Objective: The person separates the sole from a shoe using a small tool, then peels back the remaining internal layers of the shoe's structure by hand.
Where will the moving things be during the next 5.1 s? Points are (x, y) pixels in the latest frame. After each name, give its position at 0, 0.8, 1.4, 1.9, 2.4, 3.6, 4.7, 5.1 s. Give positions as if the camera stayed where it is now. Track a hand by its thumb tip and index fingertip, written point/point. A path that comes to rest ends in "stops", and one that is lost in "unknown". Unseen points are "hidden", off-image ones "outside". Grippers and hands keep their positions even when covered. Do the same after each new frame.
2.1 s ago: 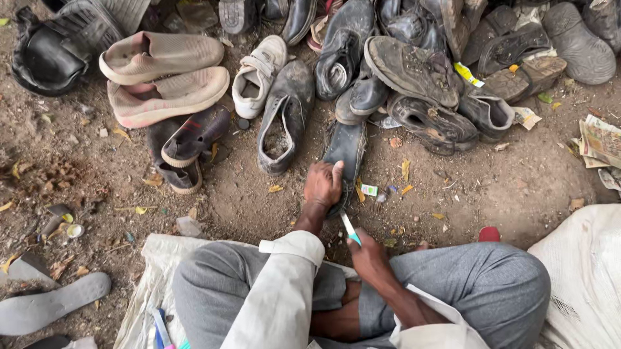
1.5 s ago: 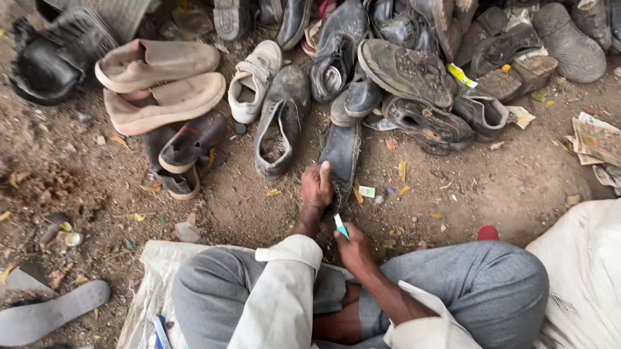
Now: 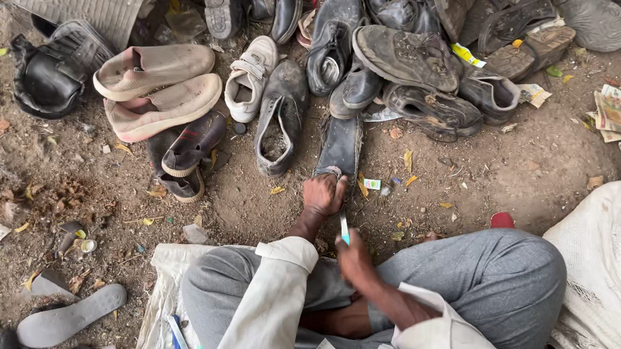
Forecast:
worn black shoe sole: (339, 160) (334, 159) (320, 162) (313, 153) stops
small knife with teal handle: (345, 236) (352, 235) (362, 224) (363, 211) (358, 200) (353, 220) (345, 215) (339, 209)
left hand: (344, 177)/(333, 189) (345, 177)/(338, 182) (341, 170)/(333, 174) (334, 158)/(327, 164) (332, 159)/(328, 166) (326, 154)/(323, 163) (311, 158)/(314, 168) (308, 158)/(313, 166)
right hand: (338, 237)/(341, 240) (346, 239)/(354, 239) (357, 230)/(366, 230) (360, 215)/(366, 215) (352, 205)/(360, 205) (345, 220)/(351, 222) (346, 221)/(348, 213) (340, 215)/(344, 213)

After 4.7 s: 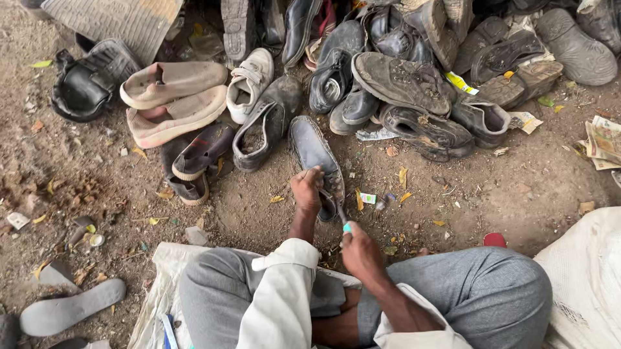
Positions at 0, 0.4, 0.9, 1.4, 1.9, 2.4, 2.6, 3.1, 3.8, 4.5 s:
worn black shoe sole: (317, 165) (319, 166) (316, 162) (312, 163) (308, 165) (307, 168) (306, 170) (302, 164) (296, 168) (276, 189)
small knife with teal handle: (345, 225) (340, 219) (348, 209) (345, 230) (353, 233) (356, 231) (350, 244) (348, 230) (352, 215) (340, 191)
left hand: (315, 168)/(318, 178) (312, 168)/(317, 175) (345, 198)/(346, 189) (352, 183)/(341, 187) (347, 174)/(339, 182) (345, 173)/(339, 183) (344, 172)/(336, 182) (341, 166)/(335, 175) (332, 150)/(328, 160) (326, 162)/(318, 163)
right hand: (345, 230)/(348, 223) (340, 224)/(344, 223) (350, 216)/(350, 214) (339, 230)/(346, 232) (346, 235)/(350, 239) (347, 236)/(349, 244) (345, 231)/(348, 235) (340, 234)/(340, 243) (343, 220)/(342, 226) (335, 196)/(339, 196)

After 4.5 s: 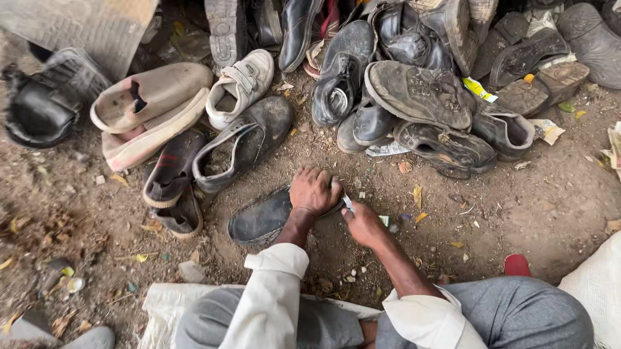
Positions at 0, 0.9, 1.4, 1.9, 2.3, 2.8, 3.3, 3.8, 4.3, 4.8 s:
worn black shoe sole: (283, 211) (287, 206) (286, 206) (295, 203) (297, 205) (294, 203) (288, 218) (294, 221) (289, 227) (287, 227)
small knife with teal handle: (350, 207) (345, 218) (343, 231) (348, 208) (339, 201) (344, 209) (341, 229) (347, 228) (337, 209) (342, 211)
left hand: (337, 180)/(328, 181) (332, 174)/(326, 177) (330, 171)/(324, 174) (339, 168)/(322, 163) (335, 173)/(324, 172) (330, 165)/(324, 164) (327, 172)/(308, 175) (311, 191)/(305, 198) (313, 199)/(304, 207) (314, 199)/(306, 206)
right hand: (345, 213)/(349, 212) (341, 226)/(342, 228) (339, 234)/(338, 236) (345, 215)/(348, 215) (337, 205)/(344, 207) (341, 219)/(341, 221) (338, 235)/(343, 239) (341, 235)/(348, 234) (335, 216)/(341, 219) (338, 214)/(347, 226)

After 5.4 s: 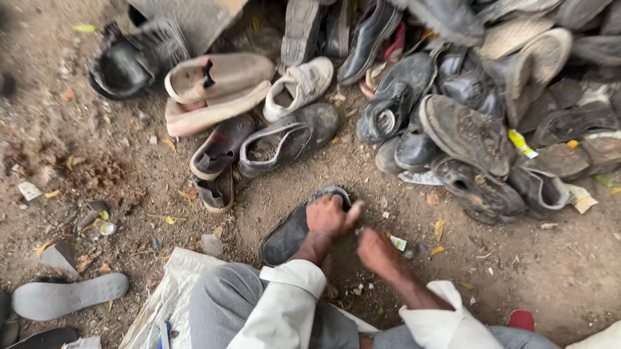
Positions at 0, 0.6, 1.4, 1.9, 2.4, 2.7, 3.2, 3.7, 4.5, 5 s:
worn black shoe sole: (304, 226) (300, 223) (300, 221) (303, 218) (324, 217) (326, 212) (334, 211) (327, 206) (321, 217) (321, 217)
small knife with teal handle: (361, 231) (346, 228) (350, 232) (354, 240) (360, 228) (361, 237) (362, 228) (360, 237) (363, 225) (375, 224)
thin brown insole piece: hidden hidden hidden hidden hidden hidden (335, 187) (332, 178) (302, 202) hidden
left hand: (358, 204)/(337, 208) (339, 211)/(328, 215) (340, 213)/(330, 214) (339, 203)/(331, 208) (348, 197)/(341, 199) (345, 191)/(339, 195) (337, 185)/(336, 194) (325, 173)/(330, 181) (289, 213)/(291, 209) (237, 230)/(222, 223)
right hand: (361, 235)/(364, 238) (346, 230)/(350, 237) (351, 240)/(353, 249) (351, 245)/(357, 251) (354, 228)/(359, 236) (357, 237)/(361, 245) (356, 231)/(359, 238) (354, 241)/(359, 247) (361, 233)/(365, 236) (371, 231)/(370, 235)

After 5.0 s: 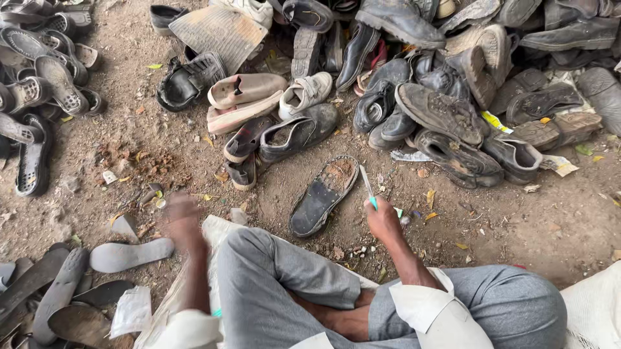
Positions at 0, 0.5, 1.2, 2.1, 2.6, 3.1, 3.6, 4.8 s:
worn black shoe sole: (324, 196) (335, 180) (332, 176) (338, 176) (336, 180) (337, 180) (339, 177) (331, 178)
small knife with teal handle: (372, 198) (384, 211) (381, 201) (377, 203) (365, 205) (358, 198) (355, 220) (350, 217)
left hand: (255, 201)/(244, 197) (344, 199)/(342, 176) (329, 179)/(328, 169) (350, 183)/(343, 163) (351, 165)/(344, 173) (354, 163)/(345, 172) (353, 161)/(347, 168) (344, 180)/(333, 192)
right hand: (368, 203)/(369, 209) (379, 218)/(377, 223) (375, 207)/(372, 211) (372, 207)/(369, 215) (362, 206)/(361, 209) (353, 200)/(356, 208) (352, 220)/(356, 224) (347, 220)/(350, 225)

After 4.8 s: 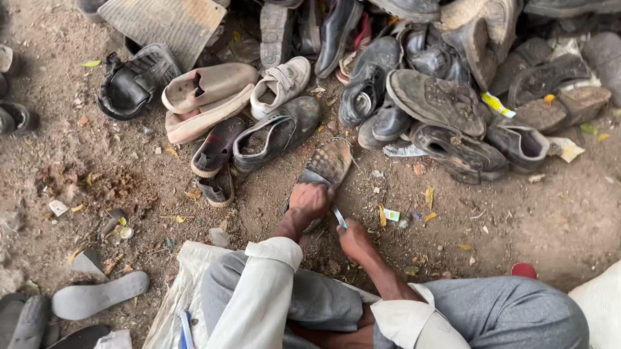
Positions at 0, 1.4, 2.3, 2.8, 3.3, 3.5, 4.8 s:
small knife with teal handle: (343, 222) (337, 211) (357, 223) (347, 216) (341, 211) (338, 204) (350, 241)
left hand: (333, 187)/(322, 200) (321, 176)/(318, 190) (333, 198)/(319, 208) (332, 191)/(325, 201) (332, 196)/(324, 204) (332, 196)/(325, 204) (331, 189)/(325, 201)
right hand: (339, 226)/(343, 230) (334, 216)/(337, 225) (353, 227)/(356, 223) (342, 221)/(345, 221) (338, 217)/(343, 217) (338, 215)/(342, 213) (347, 249)/(349, 252)

